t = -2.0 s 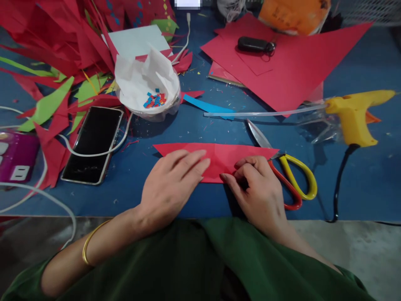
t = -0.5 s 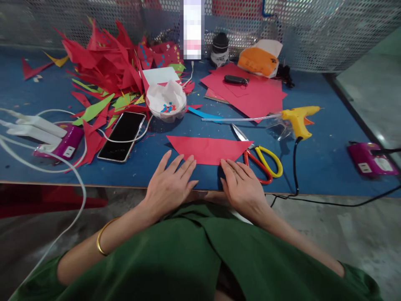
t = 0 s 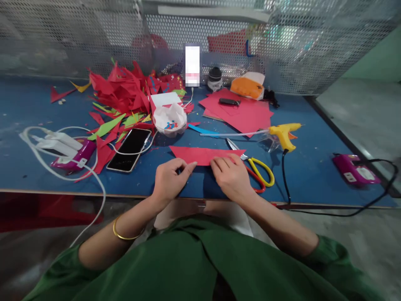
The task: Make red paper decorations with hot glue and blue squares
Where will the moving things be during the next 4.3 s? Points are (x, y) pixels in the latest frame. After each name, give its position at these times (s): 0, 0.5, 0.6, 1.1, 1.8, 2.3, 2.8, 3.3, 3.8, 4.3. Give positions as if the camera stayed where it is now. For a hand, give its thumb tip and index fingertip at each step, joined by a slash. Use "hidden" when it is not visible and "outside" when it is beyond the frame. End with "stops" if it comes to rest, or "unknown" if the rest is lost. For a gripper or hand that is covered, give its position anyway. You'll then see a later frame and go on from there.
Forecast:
folded red paper piece: (206, 156) (199, 105) (200, 107) (209, 116) (214, 118) (218, 117) (216, 115) (210, 108) (221, 109) (208, 114)
left hand: (195, 163)/(193, 176) (203, 112)/(199, 118) (203, 114)/(199, 119) (214, 125)/(210, 127) (211, 124)/(204, 123) (205, 115)/(202, 116) (214, 124)/(210, 126) (210, 122)/(206, 127) (208, 120)/(204, 127) (210, 121)/(204, 121)
right hand: (216, 165)/(211, 162) (225, 121)/(228, 116) (223, 119)/(224, 123) (215, 125)/(221, 124) (227, 118)/(232, 123) (228, 119)/(236, 120) (217, 126)/(221, 123) (240, 111)/(240, 117) (230, 118)/(235, 120) (224, 139)/(230, 134)

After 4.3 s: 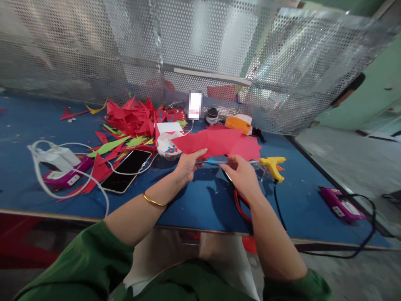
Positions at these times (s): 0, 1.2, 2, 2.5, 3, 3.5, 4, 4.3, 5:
folded red paper piece: (208, 143) (189, 130) (192, 135) stops
scissors with red and yellow handles: (236, 191) (227, 159) (215, 167) stops
left hand: (209, 149)/(204, 149) (192, 137)/(188, 137) (196, 141)/(193, 141) (197, 142)/(195, 142) (197, 143)/(195, 142) (197, 142)/(195, 142) (197, 142)/(195, 140) (197, 141)/(195, 141) (195, 138)/(192, 139)
right hand: (222, 166)/(227, 161) (225, 158)/(221, 153) (212, 169)/(208, 166) (210, 169)/(211, 173) (210, 168)/(209, 173) (209, 170)/(208, 171) (207, 171)/(206, 172) (205, 173)/(205, 166) (206, 172)/(208, 162)

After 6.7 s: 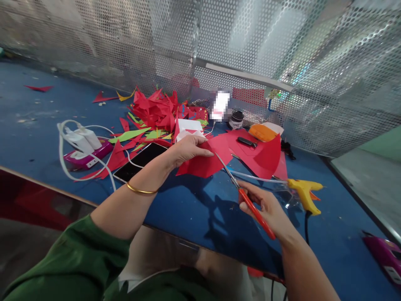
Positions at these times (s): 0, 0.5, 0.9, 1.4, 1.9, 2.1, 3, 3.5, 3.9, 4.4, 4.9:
folded red paper piece: (207, 160) (208, 160) (212, 158) (211, 159) (213, 161) (214, 163) (215, 167) (215, 167) (216, 168) (213, 167) (205, 155)
scissors with red and yellow handles: (242, 192) (240, 192) (239, 191) (239, 191) (239, 191) (239, 191) (237, 192) (236, 192) (236, 192) (236, 192) (246, 214)
left hand: (215, 156)/(216, 151) (216, 158)/(216, 153) (215, 157)/(216, 152) (214, 157)/(216, 152) (216, 159)/(216, 153) (217, 161)/(217, 154) (219, 165)/(220, 157) (219, 165)/(221, 157) (219, 165)/(221, 157) (217, 164)/(219, 157) (212, 153)/(211, 145)
right hand: (234, 202)/(231, 185) (234, 199)/(226, 184) (233, 199)/(226, 184) (232, 199)/(227, 184) (237, 204)/(226, 188) (241, 205)/(228, 196) (240, 206)/(228, 196) (239, 205)/(233, 204) (238, 206)/(231, 202) (239, 208)/(228, 199) (242, 223)/(243, 201)

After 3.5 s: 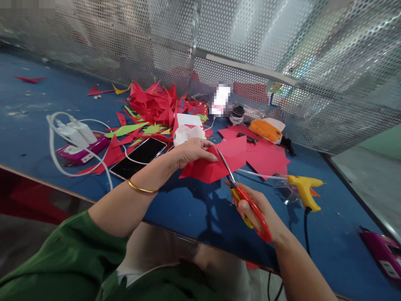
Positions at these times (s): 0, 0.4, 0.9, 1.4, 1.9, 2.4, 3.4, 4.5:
folded red paper piece: (215, 163) (215, 163) (213, 162) (204, 151) (213, 160) (214, 160) (212, 185) (207, 197)
scissors with red and yellow handles: (236, 188) (236, 189) (236, 188) (246, 210) (237, 206) (238, 206) (267, 196) (267, 196)
left hand: (219, 161)/(221, 152) (219, 161)/(220, 152) (217, 160)/(219, 153) (212, 148)/(211, 140) (218, 159)/(218, 149) (218, 159)/(218, 151) (217, 185)/(217, 175) (208, 199)/(208, 194)
right hand: (239, 201)/(232, 200) (238, 202)/(231, 198) (239, 205)/(228, 196) (241, 219)/(243, 197) (240, 213)/(238, 193) (242, 214)/(241, 194) (245, 198)/(245, 186) (225, 197)/(222, 197)

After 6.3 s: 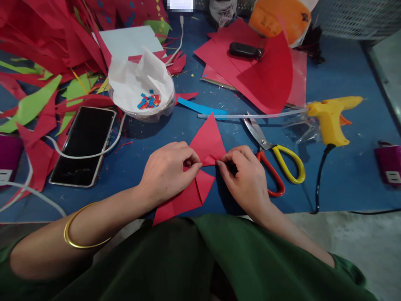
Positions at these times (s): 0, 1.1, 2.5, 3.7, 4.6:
left hand: (197, 164)/(196, 167) (199, 172)/(209, 162) (194, 176)/(201, 172) (203, 75)/(204, 72) (206, 193)/(207, 169)
right hand: (221, 160)/(221, 164) (240, 178)/(230, 166) (208, 203)/(211, 168) (208, 203)/(209, 170) (213, 197)/(218, 168)

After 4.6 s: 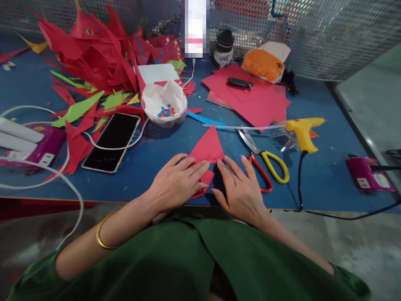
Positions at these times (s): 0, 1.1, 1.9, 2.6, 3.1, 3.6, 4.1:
folded red paper piece: (202, 163) (202, 163) (196, 168) (195, 162) (219, 165) (219, 168) (216, 165)
left hand: (207, 183)/(208, 165) (204, 176)/(208, 159) (187, 164)/(183, 149) (201, 161)/(205, 149) (207, 142)/(217, 135) (195, 170)/(203, 164) (198, 167)/(198, 166)
right hand: (213, 188)/(217, 164) (213, 186)/(214, 164) (218, 161)/(212, 161) (224, 162)/(224, 135) (217, 170)/(217, 160) (230, 166)/(229, 157) (214, 164)/(216, 168)

